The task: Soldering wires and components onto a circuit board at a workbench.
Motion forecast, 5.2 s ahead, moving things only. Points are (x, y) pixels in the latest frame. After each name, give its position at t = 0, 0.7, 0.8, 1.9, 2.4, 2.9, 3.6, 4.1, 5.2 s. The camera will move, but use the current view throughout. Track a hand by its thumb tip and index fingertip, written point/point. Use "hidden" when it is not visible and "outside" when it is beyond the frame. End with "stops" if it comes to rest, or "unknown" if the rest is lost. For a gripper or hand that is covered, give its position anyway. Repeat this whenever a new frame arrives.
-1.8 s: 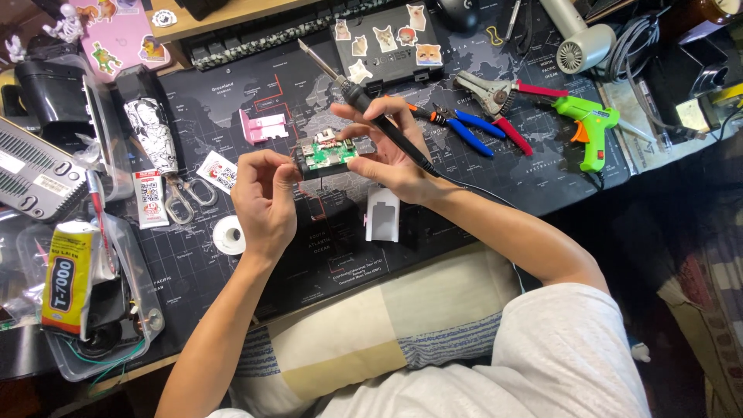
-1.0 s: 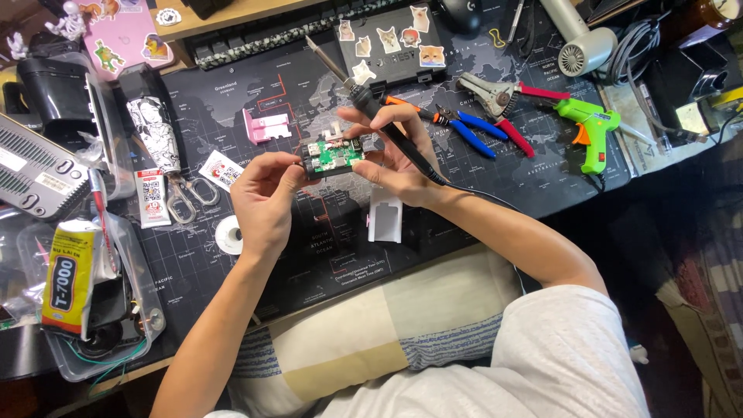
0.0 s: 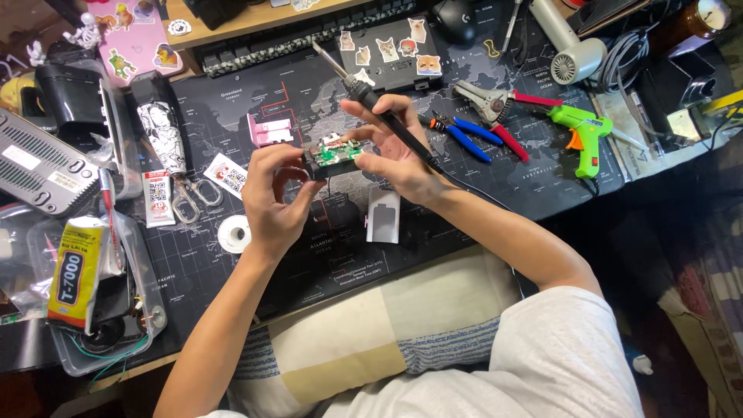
black soldering iron: (374, 103) (379, 100) (385, 99) (367, 121) (364, 127) (371, 116) (375, 112) (373, 100) (368, 104)
left hand: (324, 176)/(297, 149) (325, 177)/(305, 155) (322, 176)/(311, 154) (311, 175)/(305, 168) (312, 174)/(305, 170) (316, 177)/(308, 161) (315, 176)/(304, 155) (308, 173)/(310, 167) (314, 176)/(303, 164)
right hand: (352, 159)/(378, 111) (357, 162)/(383, 105) (356, 161)/(382, 117) (341, 170)/(361, 149) (342, 169)/(358, 157) (346, 166)/(368, 146) (352, 162)/(374, 137) (354, 161)/(378, 113) (349, 162)/(368, 116)

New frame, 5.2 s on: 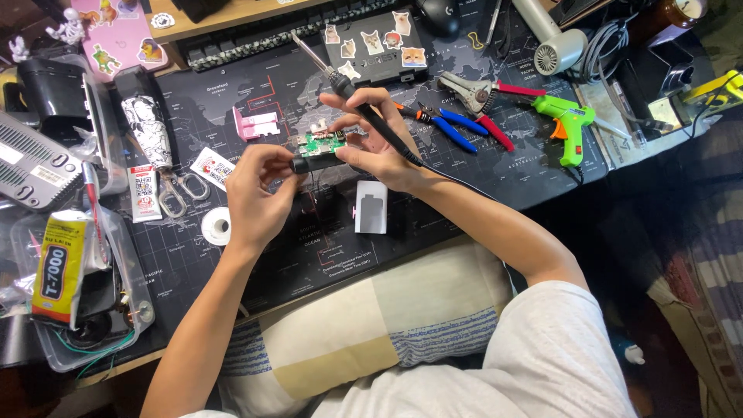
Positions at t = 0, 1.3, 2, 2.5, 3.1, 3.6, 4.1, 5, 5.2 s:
black soldering iron: (352, 94) (339, 96) (337, 89) (339, 91) (336, 98) (365, 85) (532, 87) (365, 102) (359, 104)
green circuit board: (322, 144) (316, 135) (314, 129) (316, 131) (322, 129) stops
left hand: (301, 169)/(289, 156) (303, 168)/(304, 166) (306, 160)/(298, 158) (308, 160)/(300, 156) (302, 147)/(303, 145) (305, 148)/(305, 147) (305, 152)/(309, 155) stops
right hand: (334, 152)/(352, 106) (322, 145)/(335, 109) (324, 138)/(334, 108) (324, 141)/(336, 109) (332, 134)/(329, 113) (356, 113)/(356, 104) (544, 75)/(487, 118) (369, 112)/(369, 106) (361, 115)/(360, 110)

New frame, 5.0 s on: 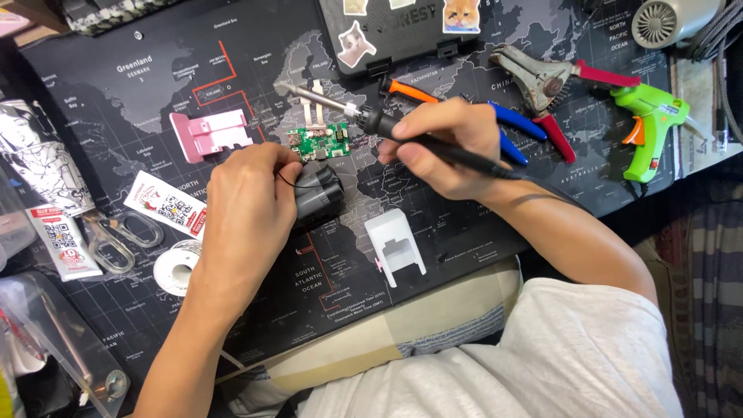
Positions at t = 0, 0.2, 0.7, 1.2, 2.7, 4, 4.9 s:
black soldering iron: (389, 128) (380, 133) (403, 155) (399, 160) (315, 169) (378, 147) (404, 163)
dark battery pack with wires: (317, 194) (318, 193) (317, 190) (317, 190) (309, 224) (318, 204) (319, 204)
left hand: (292, 168)/(293, 167) (292, 168)/(292, 167) (293, 167)/(294, 168) (292, 166)/(292, 162) (314, 234)/(294, 202) (293, 177)/(292, 176) (293, 169)/(292, 175)
right hand: (395, 145)/(395, 135) (382, 151)/(381, 144) (398, 150)/(407, 152) (393, 147)/(404, 157) (325, 226)/(319, 218) (389, 169)/(375, 140) (397, 157)/(401, 156)

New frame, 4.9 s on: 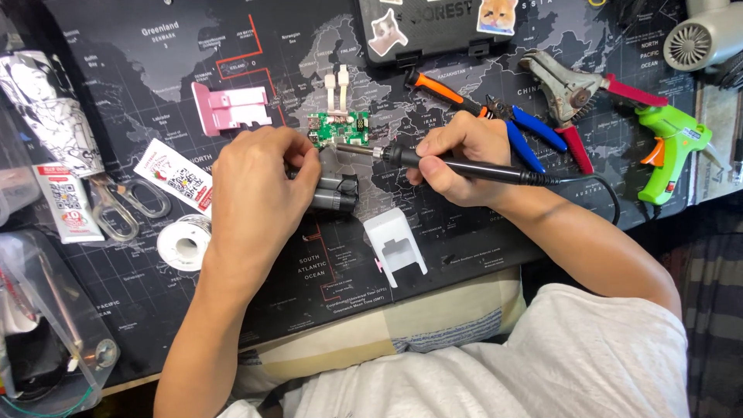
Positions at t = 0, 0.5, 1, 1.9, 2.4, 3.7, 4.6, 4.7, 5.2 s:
black soldering iron: (424, 161) (413, 178) (411, 179) (411, 183) stops
right hand: (418, 155)/(422, 154) (404, 179)/(413, 177) (405, 183)/(412, 182) stops

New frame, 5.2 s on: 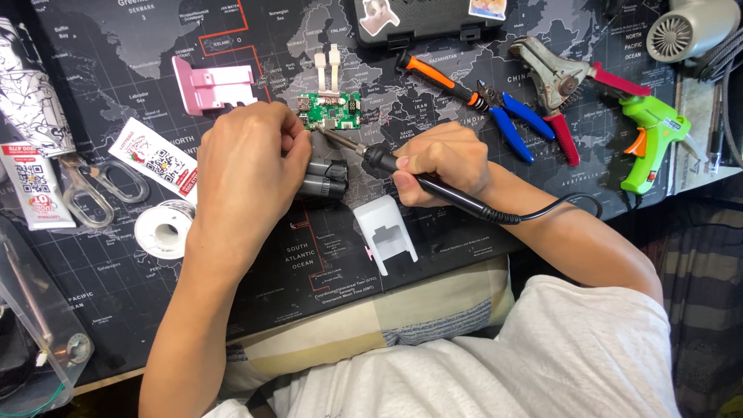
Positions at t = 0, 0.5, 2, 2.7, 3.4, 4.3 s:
black soldering iron: (403, 170) (428, 149) (446, 156) (461, 162) (467, 167) (544, 175)
left hand: (298, 140)/(294, 149) (298, 142)/(293, 150) (298, 142)/(292, 149) (298, 155)/(294, 161) (295, 158)/(291, 163) (274, 180)/(267, 181)
right hand: (397, 169)/(406, 169) (427, 148)/(428, 155) (427, 143)/(436, 137) (430, 140)/(437, 135) (433, 143)/(440, 137) (489, 121)/(504, 100)

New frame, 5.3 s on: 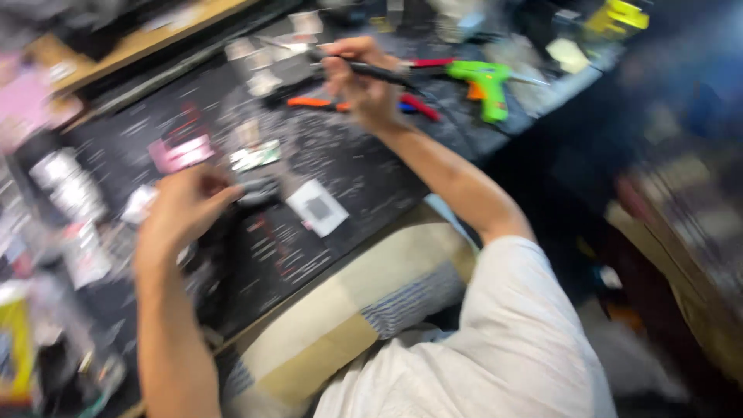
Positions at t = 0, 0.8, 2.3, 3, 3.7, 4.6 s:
black soldering iron: (342, 64) (657, 26) (595, 7) stops
dark battery pack with wires: (257, 193) (257, 193) (257, 193) (257, 193) (255, 176) (254, 175)
left hand: (234, 189)/(223, 185) outside outside (209, 193)/(209, 187) (260, 170)/(257, 169) (251, 178)/(253, 175)
right hand: (334, 59)/(334, 51) (655, 7)/(634, 29) (571, 174)/(551, 171) (484, 389)/(485, 379) (292, 175)/(273, 160) (348, 60)/(336, 54)

